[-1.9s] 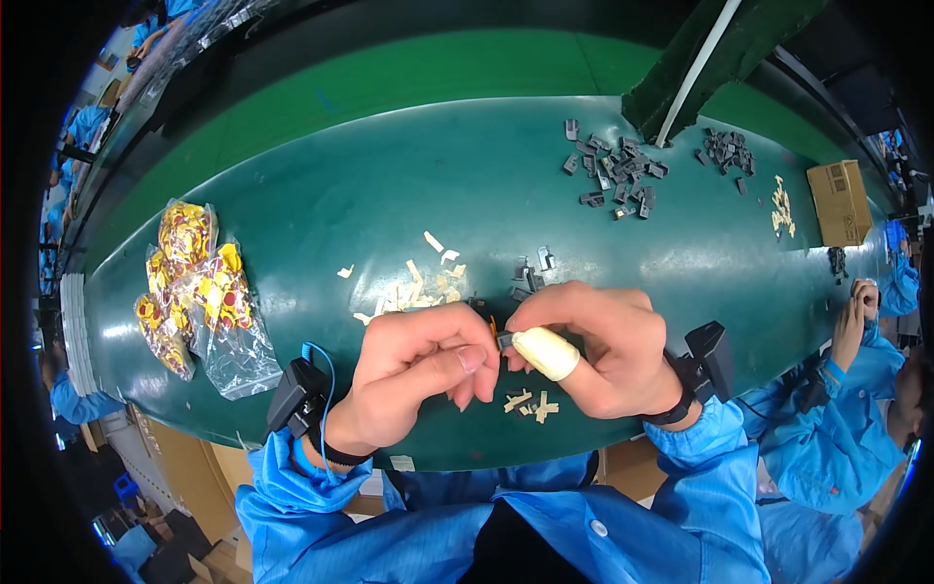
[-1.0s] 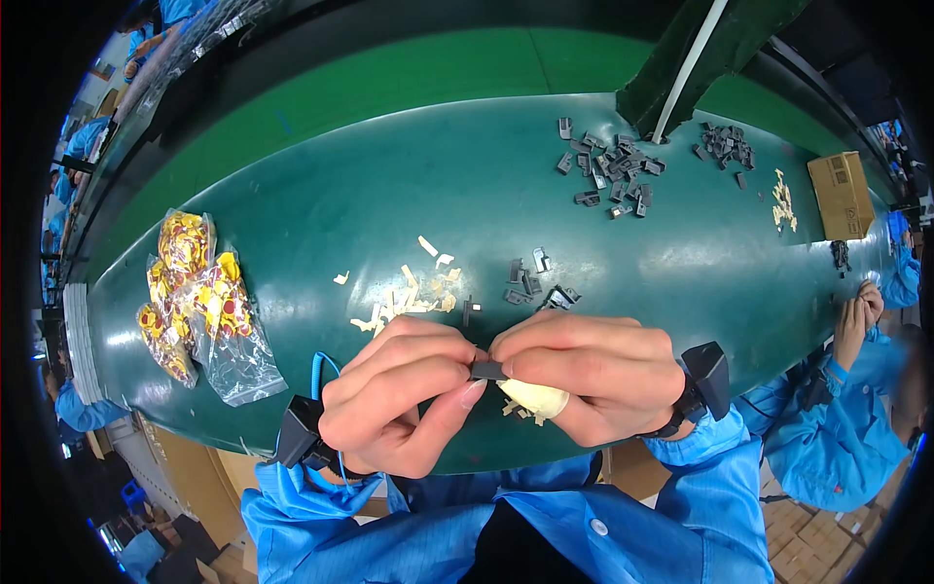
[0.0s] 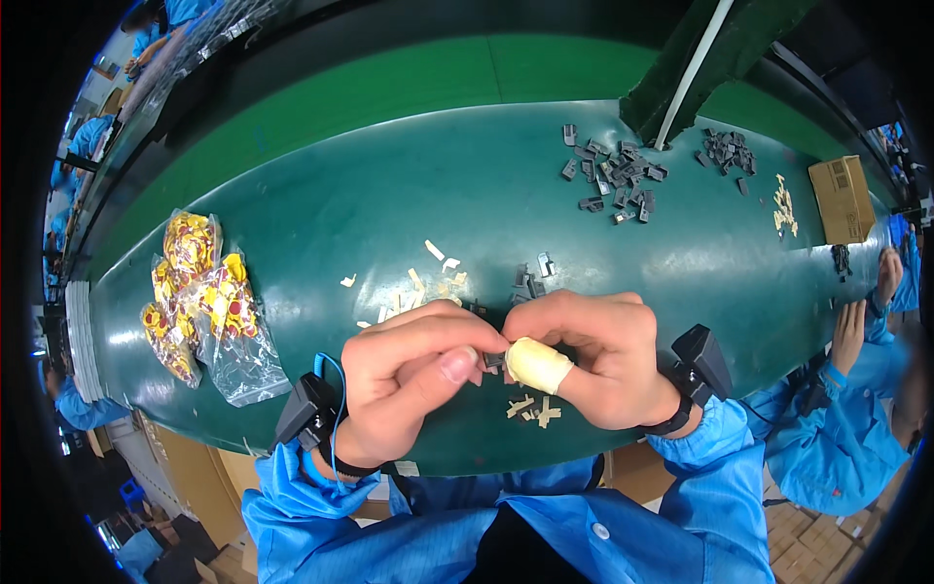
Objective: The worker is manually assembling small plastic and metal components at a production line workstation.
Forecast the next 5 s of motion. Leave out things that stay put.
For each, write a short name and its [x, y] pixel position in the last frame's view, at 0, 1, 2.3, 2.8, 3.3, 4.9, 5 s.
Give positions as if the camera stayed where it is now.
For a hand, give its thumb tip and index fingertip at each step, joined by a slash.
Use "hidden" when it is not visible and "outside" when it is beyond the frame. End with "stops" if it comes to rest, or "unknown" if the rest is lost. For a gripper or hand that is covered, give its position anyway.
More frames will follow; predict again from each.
small black plastic housing: [493, 359] [498, 346] [499, 340] [496, 337] hidden hidden [667, 234]
left hand: [470, 359]/[500, 341] [500, 352]/[506, 329] [500, 352]/[490, 325] [493, 349]/[492, 329] [446, 344]/[449, 335] [446, 332]/[445, 308] [452, 333]/[456, 305]
right hand: [523, 355]/[511, 335] [524, 344]/[508, 328] [536, 342]/[522, 340] [532, 338]/[520, 323] [718, 210]/[718, 190] unknown

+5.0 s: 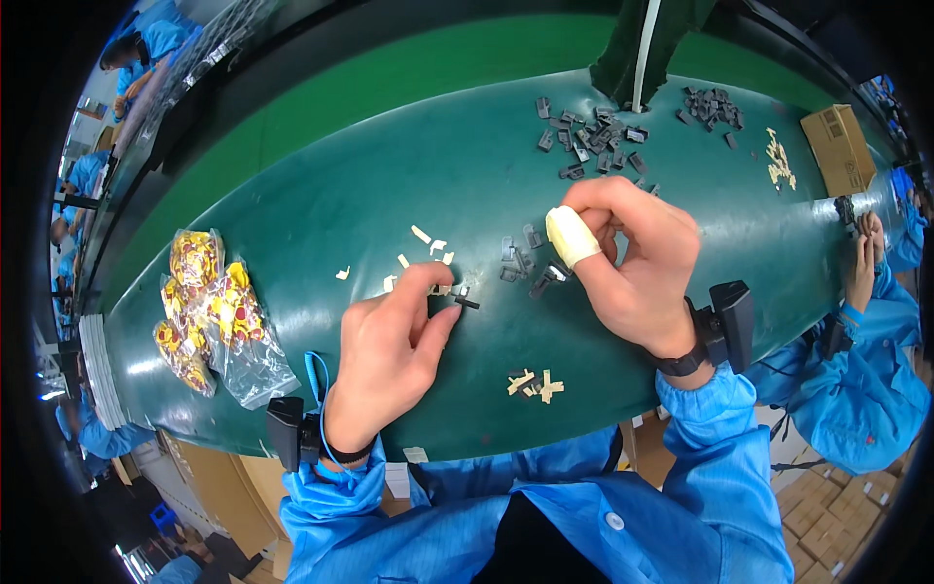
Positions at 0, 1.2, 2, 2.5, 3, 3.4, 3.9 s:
black and orange flexible circuit strip: [467, 302] hidden [474, 321] [480, 329] [485, 311] stops
left hand: [448, 314]/[447, 286] [433, 314]/[446, 278] [470, 329]/[473, 320] [472, 344]/[474, 317] [473, 315]/[469, 305] [478, 319]/[480, 303] [462, 314]/[473, 301]
right hand: [567, 225]/[574, 212] [568, 238]/[571, 218] [505, 347]/[494, 327] [501, 348]/[489, 324] [510, 324]/[498, 311] stops

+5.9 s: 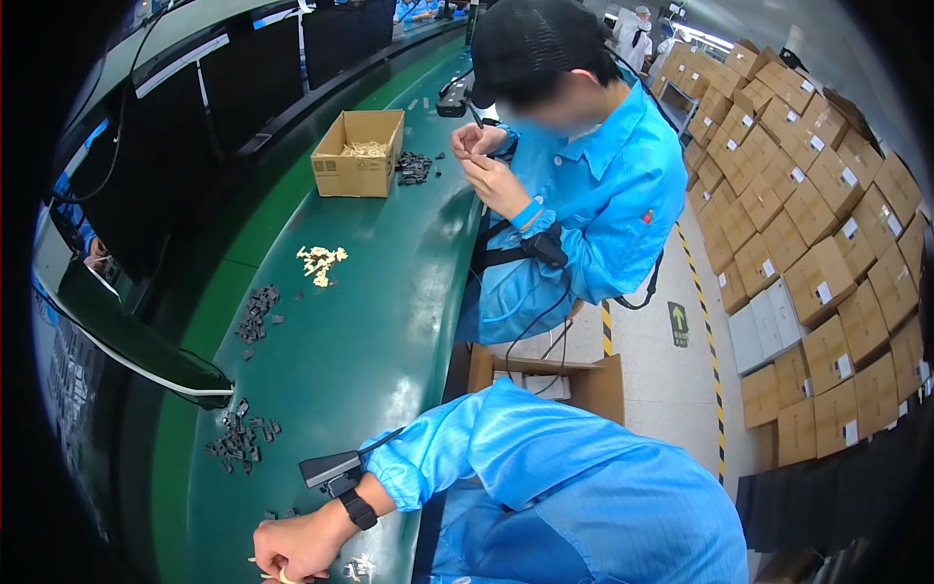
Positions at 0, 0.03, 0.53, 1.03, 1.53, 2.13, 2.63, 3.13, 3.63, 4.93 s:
black and orange flexible circuit strip: hidden hidden hidden hidden [293, 570] [289, 565] [254, 515] [241, 490] [256, 524] [264, 531]
left hand: outside/[285, 581] outside/[284, 581] outside/[285, 582] outside [288, 577]/[301, 572] [301, 579]/[302, 573] [292, 579]/[294, 577] [306, 542]/[293, 538] [299, 556]/[290, 543] [294, 564]/[274, 552]
right hand: [297, 574]/[303, 579] [297, 574]/[303, 579] [290, 579]/[290, 577] [286, 577]/[291, 573] [298, 560]/[288, 565] [297, 555]/[283, 555] [270, 522]/[260, 519] [255, 500]/[249, 497] [268, 529]/[261, 527] [277, 535]/[271, 536]

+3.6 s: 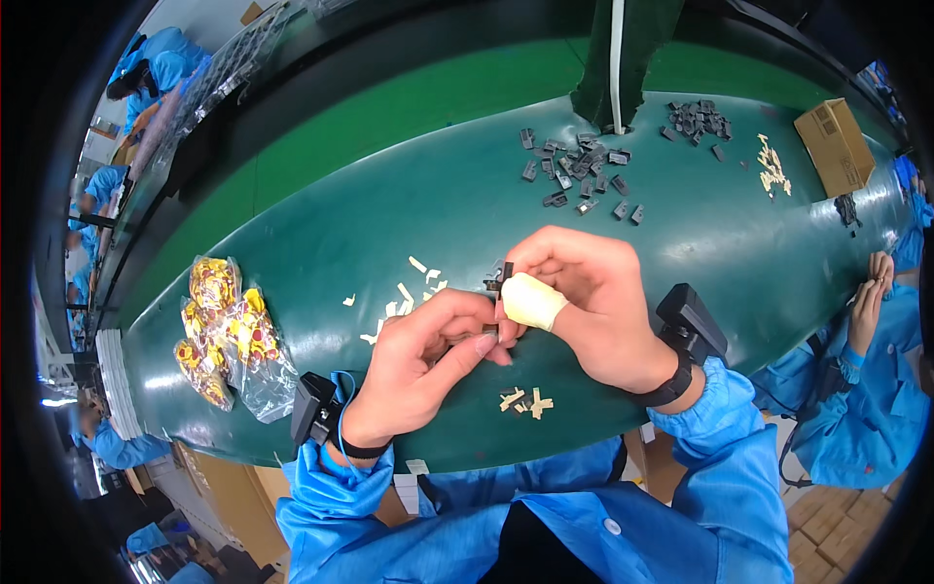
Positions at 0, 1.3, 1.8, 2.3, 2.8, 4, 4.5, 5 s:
black and orange flexible circuit strip: [506, 273] [508, 291] [499, 308] [494, 310] [493, 313] hidden hidden hidden
left hand: [486, 340]/[495, 319] [475, 346]/[472, 312] [469, 341]/[460, 303] [474, 339]/[459, 301] [474, 339]/[461, 302] [418, 321]/[415, 306] [409, 307]/[399, 299] [438, 335]/[419, 318]
right hand: [515, 294]/[509, 282] [522, 316]/[510, 306] [512, 326]/[507, 315] [510, 328]/[506, 317] [509, 331]/[505, 320] [452, 331]/[460, 337] [453, 337]/[458, 342] [448, 345]/[458, 343]

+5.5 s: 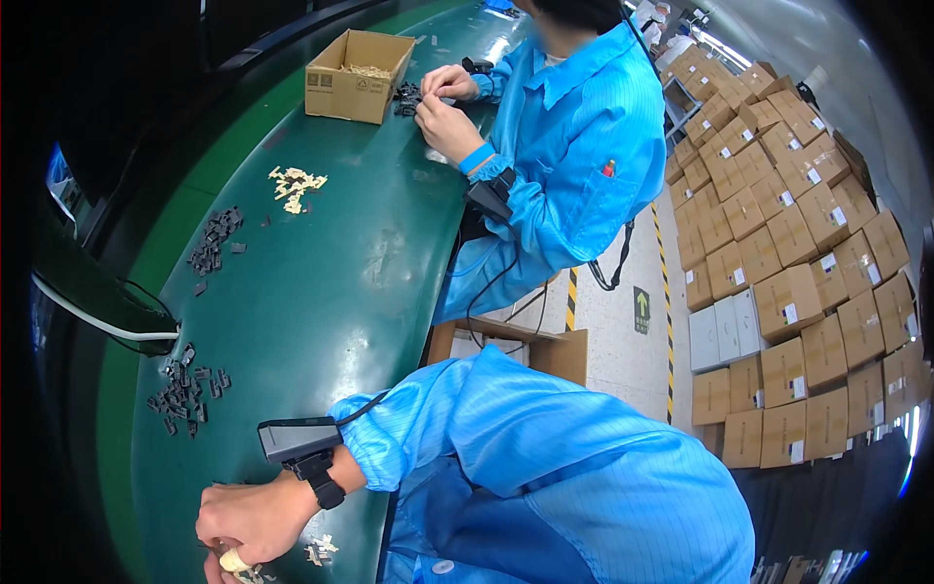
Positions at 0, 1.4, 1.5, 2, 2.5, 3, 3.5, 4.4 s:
left hand: [224, 571]/[213, 555] [222, 567]/[230, 567] [222, 567]/[232, 566] [221, 571]/[239, 576] [226, 574]/[240, 578] [222, 575]/[225, 567] [232, 559]/[233, 541] [240, 553]/[231, 542]
right hand: [239, 564]/[241, 551] [244, 552]/[268, 567] [245, 552]/[270, 567] [242, 554]/[264, 566] [234, 565]/[258, 569] [227, 557]/[250, 565] [215, 528]/[232, 539] [232, 527]/[233, 534]

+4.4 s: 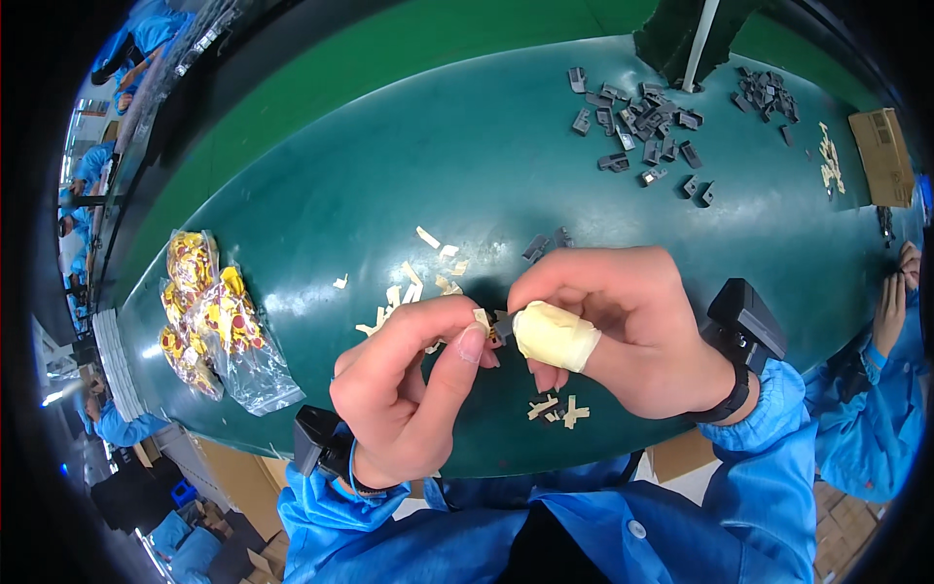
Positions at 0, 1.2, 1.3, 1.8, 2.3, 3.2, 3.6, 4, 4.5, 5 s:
black and orange flexible circuit strip: [485, 323] [483, 317] [483, 315] [486, 313] [485, 317] [490, 336] [498, 346] [513, 287] [481, 355] [483, 350]
small black plastic housing: [502, 326] [499, 316] [500, 314] [498, 323] [498, 327] [510, 338] [515, 345] [533, 284] [502, 354] [501, 350]
cream backing paper strip: [480, 317] [479, 312] [479, 310] hidden hidden hidden hidden [505, 320] stops
left hand: [471, 335]/[476, 311] [483, 334]/[481, 307] [485, 333]/[485, 309] [471, 330]/[487, 305] [474, 334]/[488, 307] [483, 347]/[495, 327] [476, 353]/[501, 337] [434, 334]/[437, 335] [431, 373]/[439, 358] [473, 371]/[485, 384]
right hand: [539, 326]/[519, 326] [539, 315]/[524, 323] [538, 316]/[526, 325] [535, 322]/[527, 330] [535, 324]/[528, 340] [540, 327]/[529, 351] [547, 330]/[534, 359] [568, 288]/[545, 298] [538, 339]/[520, 347] [528, 337]/[517, 352]

